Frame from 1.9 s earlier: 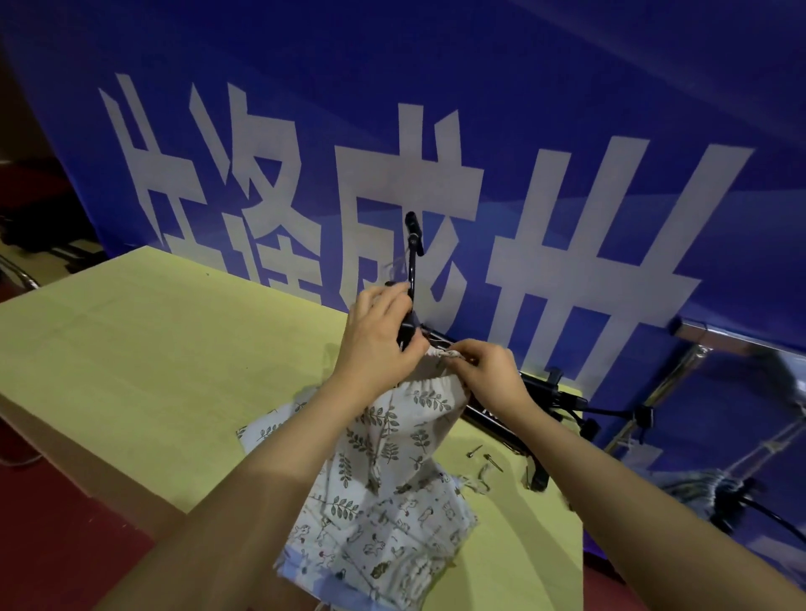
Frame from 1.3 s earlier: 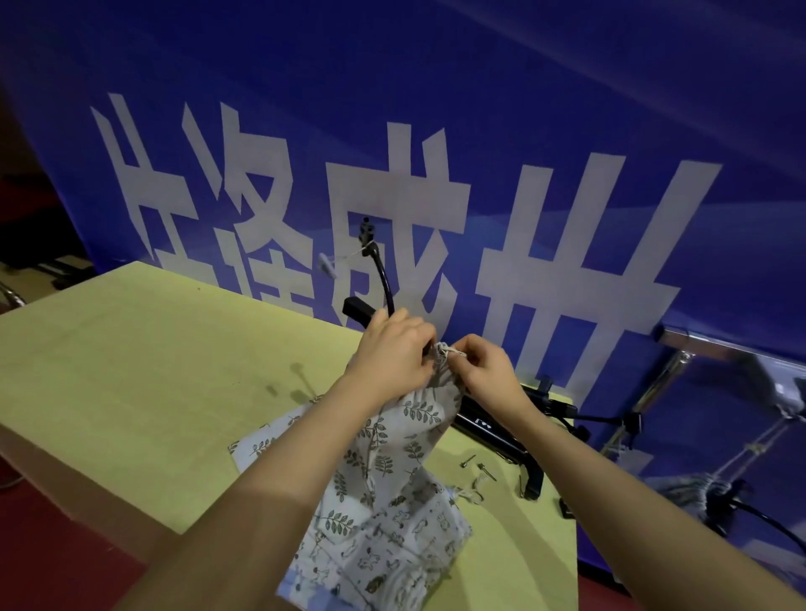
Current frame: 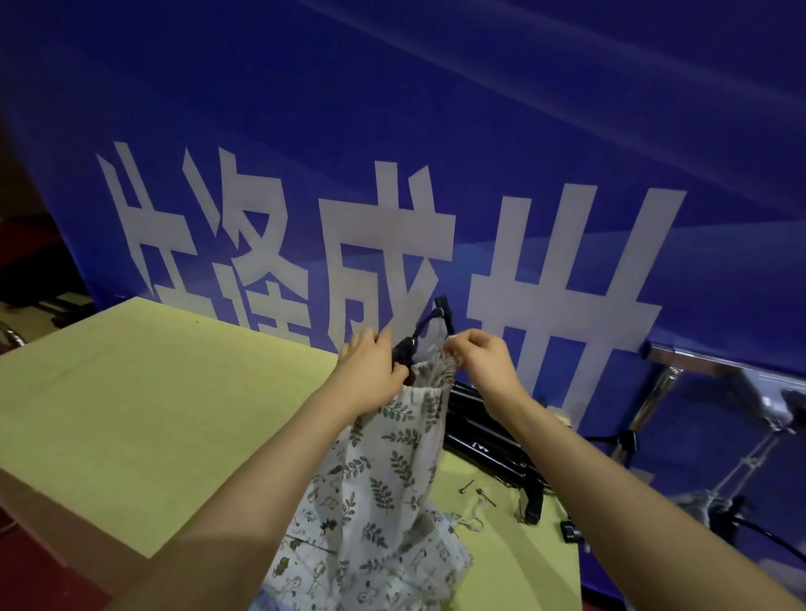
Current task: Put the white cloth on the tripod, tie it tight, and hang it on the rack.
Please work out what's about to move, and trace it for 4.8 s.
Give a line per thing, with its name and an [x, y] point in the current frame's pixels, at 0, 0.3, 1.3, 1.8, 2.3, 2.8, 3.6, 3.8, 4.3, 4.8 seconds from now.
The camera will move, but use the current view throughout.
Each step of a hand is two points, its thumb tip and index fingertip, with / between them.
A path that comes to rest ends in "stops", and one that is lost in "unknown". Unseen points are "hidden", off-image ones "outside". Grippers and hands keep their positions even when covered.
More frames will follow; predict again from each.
white leaf-print drawstring bag: [393, 460] [397, 439] [412, 434] [428, 440] [421, 449] [476, 426] [787, 544] outside outside [733, 573]
black hand pump with hose: [405, 353] [409, 338] [435, 301] [450, 327] [436, 311] [483, 240] [713, 376] [778, 535] outside [782, 542]
left hand: [399, 361]/[391, 346] [387, 344]/[395, 342] [459, 340]/[428, 329] [459, 341]/[451, 343] [435, 349]/[432, 345] [491, 288]/[498, 277] outside/[781, 435] outside outside outside
right hand: [449, 343]/[447, 354] [452, 321]/[445, 331] [462, 264]/[455, 274] [484, 244]/[475, 253] [496, 227]/[487, 236] [654, 147]/[640, 154] outside outside outside outside

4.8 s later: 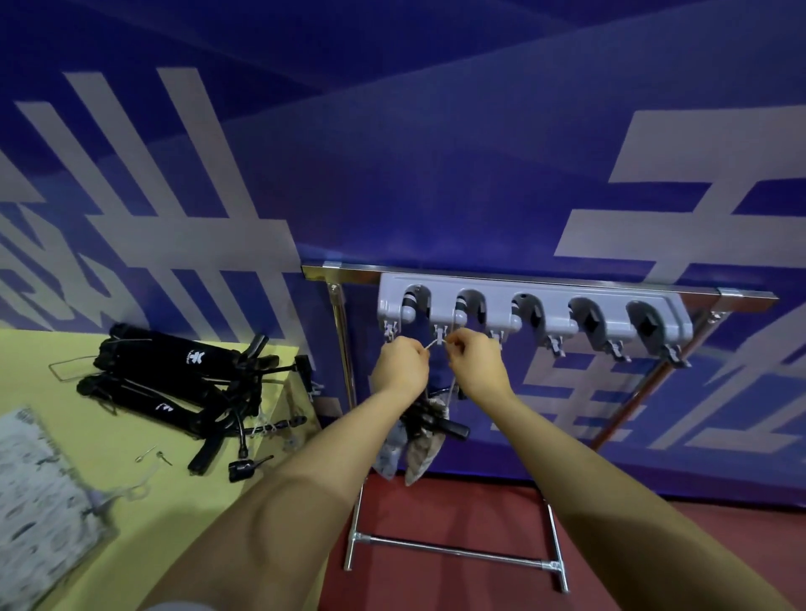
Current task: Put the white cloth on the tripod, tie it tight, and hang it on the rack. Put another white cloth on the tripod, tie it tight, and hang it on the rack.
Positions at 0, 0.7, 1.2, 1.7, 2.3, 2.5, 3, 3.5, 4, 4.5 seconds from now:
white animal-print drawstring bag: [38, 510] [38, 510] [38, 510] outside outside outside outside outside outside outside
left hand: [426, 347]/[429, 369] [314, 373]/[324, 379] [63, 468]/[81, 470] [15, 564]/[36, 552] outside outside [23, 498]/[36, 467] [25, 471]/[54, 427] outside/[24, 418] outside
right hand: [453, 343]/[446, 349] [354, 369]/[358, 372] [119, 444]/[106, 453] [65, 559]/[60, 539] [63, 478]/[66, 462] [39, 487]/[46, 484] [131, 458]/[139, 454] [163, 458]/[173, 444] [36, 424]/[38, 422] outside

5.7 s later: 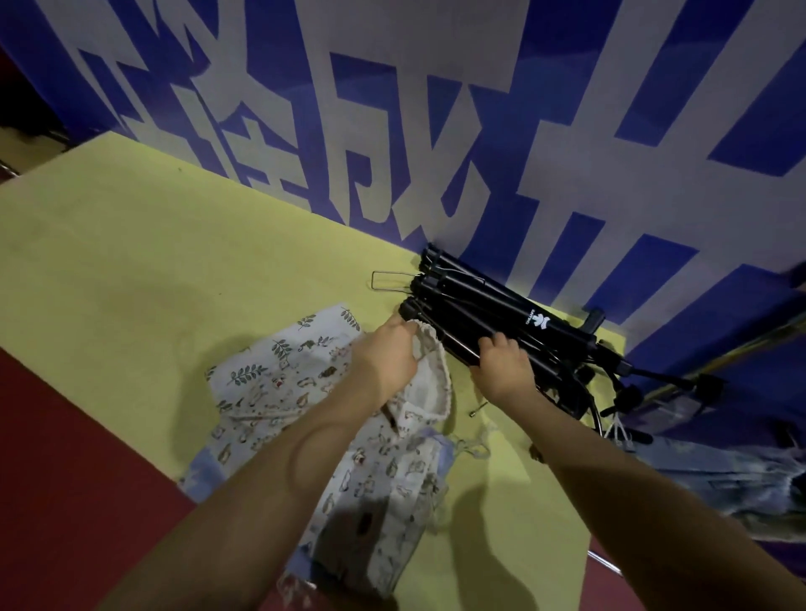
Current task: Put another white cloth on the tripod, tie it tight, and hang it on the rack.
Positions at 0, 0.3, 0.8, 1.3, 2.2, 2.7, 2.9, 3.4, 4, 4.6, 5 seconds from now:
white animal-print drawstring bag: [384, 460] [384, 464] [383, 464] [371, 466] [359, 493] [360, 496] [359, 493] [334, 448] [315, 449] [325, 444] [330, 438]
black hand pump with hose: [485, 355] [479, 351] [484, 352] [505, 349] [502, 414] [471, 438] [473, 444] [483, 469] [502, 481] [527, 491] [536, 486]
left hand: [395, 349]/[412, 320] [402, 350]/[415, 327] [391, 354]/[404, 333] [394, 360]/[406, 312] [382, 377]/[407, 327] [390, 373]/[428, 333] [413, 414]/[446, 366] [449, 443]/[450, 417] [446, 462]/[442, 422] [473, 473]/[468, 433] [486, 468]/[481, 426]
right hand: [474, 361]/[483, 341] [486, 361]/[483, 341] [468, 369]/[482, 332] [493, 363]/[516, 336] [502, 440]/[492, 383] [453, 443]/[472, 413] [444, 444]/[468, 414] [461, 471]/[465, 433] [574, 480]/[581, 464] [590, 486]/[602, 485] [605, 482]/[598, 480]

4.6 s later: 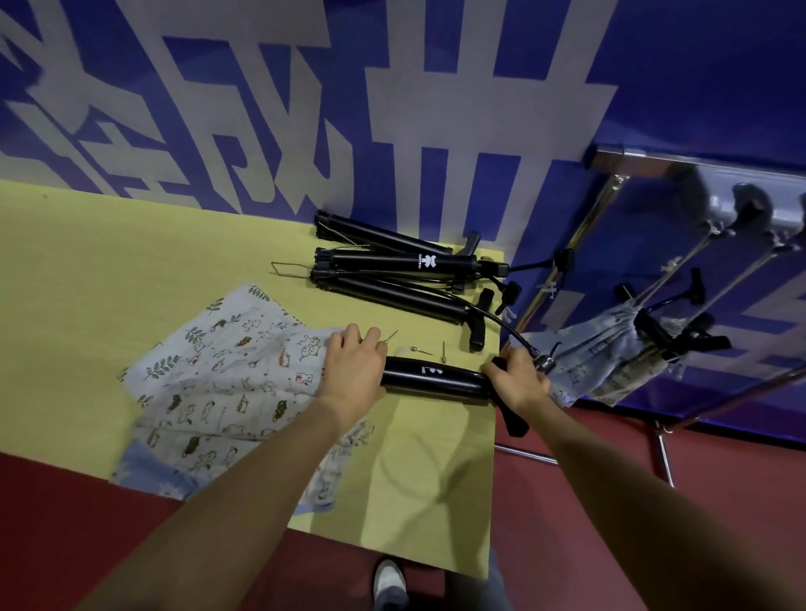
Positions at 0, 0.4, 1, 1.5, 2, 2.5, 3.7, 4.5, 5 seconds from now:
white animal-print drawstring bag: [246, 391] [250, 385] [252, 392] [270, 396] [294, 356] [302, 343] [289, 376] [296, 369] [308, 365]
black hand pump with hose: [431, 378] [438, 375] [401, 330] [351, 310] [321, 242] [303, 221] [248, 219] [258, 221] [278, 222]
left hand: [387, 381]/[376, 350] [398, 375]/[388, 344] [345, 343]/[343, 301] [265, 310]/[280, 308] [309, 262]/[309, 224] [322, 241]/[298, 209] [282, 237]/[242, 214] [225, 206]/[259, 188] [252, 187]/[276, 200]
right hand: [484, 364]/[497, 364] [496, 359]/[495, 362] [475, 295]/[484, 278] [389, 230]/[400, 196] [300, 204]/[320, 160] [287, 142]/[297, 117] [275, 189]/[261, 202] [329, 236]/[343, 219] [359, 243]/[317, 214]

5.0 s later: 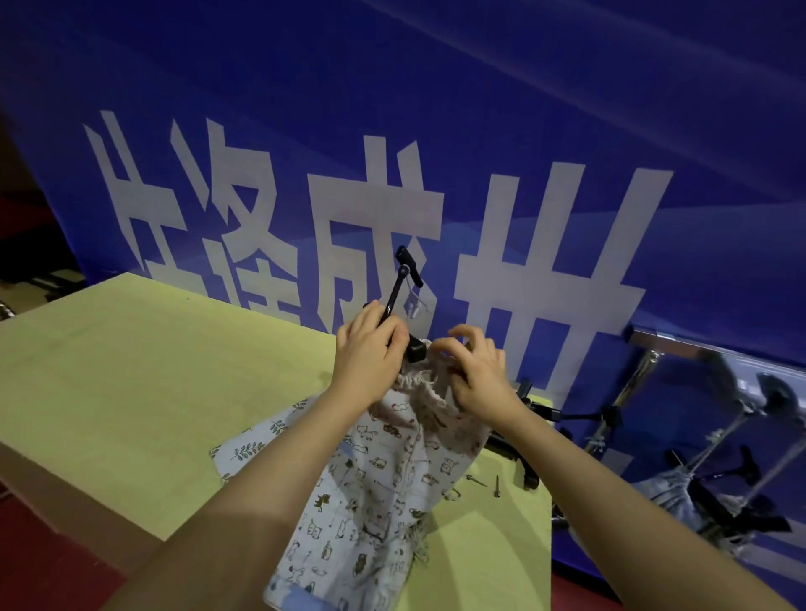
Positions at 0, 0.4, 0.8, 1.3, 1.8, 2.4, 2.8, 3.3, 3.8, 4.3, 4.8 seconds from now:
white animal-print drawstring bag: [403, 460] [404, 463] [413, 453] [416, 424] [422, 413] [420, 441] [431, 435] [421, 457] [423, 444] [425, 440] [412, 445]
black hand pump with hose: [405, 346] [410, 335] [416, 332] [422, 329] [442, 334] [472, 342] [450, 303] [445, 327] [467, 342] [481, 353] [461, 345]
left hand: [398, 322]/[405, 331] [408, 324]/[405, 320] [416, 322]/[410, 312] [416, 312]/[414, 310] [437, 302]/[435, 296] [458, 272]/[449, 290] [447, 297]/[442, 300] [446, 326]/[436, 336] [448, 330]/[448, 334] [466, 333]/[456, 337] [440, 326]/[440, 344]
right hand: [455, 370]/[429, 345] [420, 383]/[436, 384] [432, 376]/[432, 377] [449, 314]/[443, 315] [435, 247]/[428, 260] [455, 201]/[449, 222] [462, 215]/[455, 241] [428, 242]/[443, 273] [433, 240]/[451, 271] [440, 235]/[452, 268] [448, 241]/[445, 270]

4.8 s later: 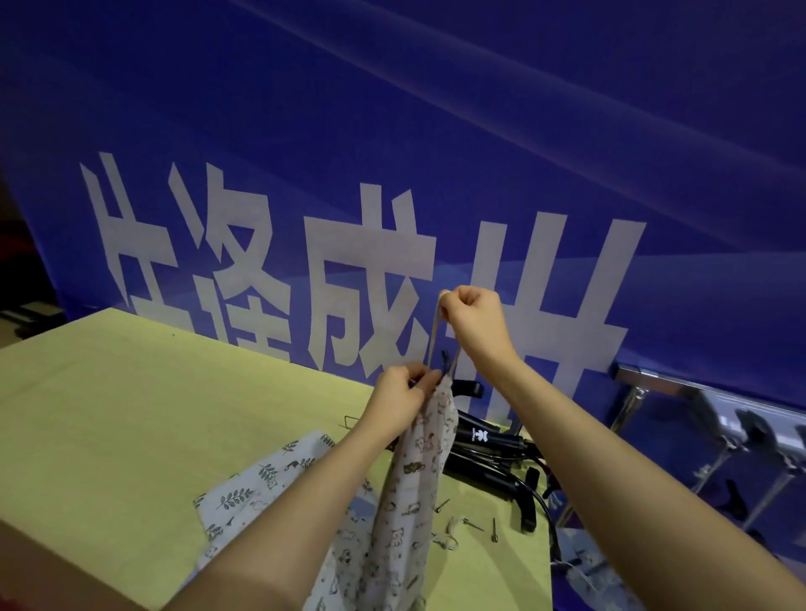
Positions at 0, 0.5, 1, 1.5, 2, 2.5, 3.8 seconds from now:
white animal-print drawstring bag: [413, 491] [417, 496] [410, 500] [429, 499] [498, 506] [717, 577] outside
black hand pump with hose: [458, 387] [451, 387] [445, 387] [476, 389] [578, 406] [802, 495] outside
left hand: [438, 368]/[437, 386] [432, 378]/[437, 390] [431, 375]/[426, 401] [454, 380]/[451, 397] [544, 381]/[529, 408] [746, 457]/[741, 474] outside
right hand: [446, 287]/[444, 316] [448, 277]/[431, 304] [436, 297]/[455, 322] [469, 266]/[480, 301] [574, 261]/[590, 298] outside outside

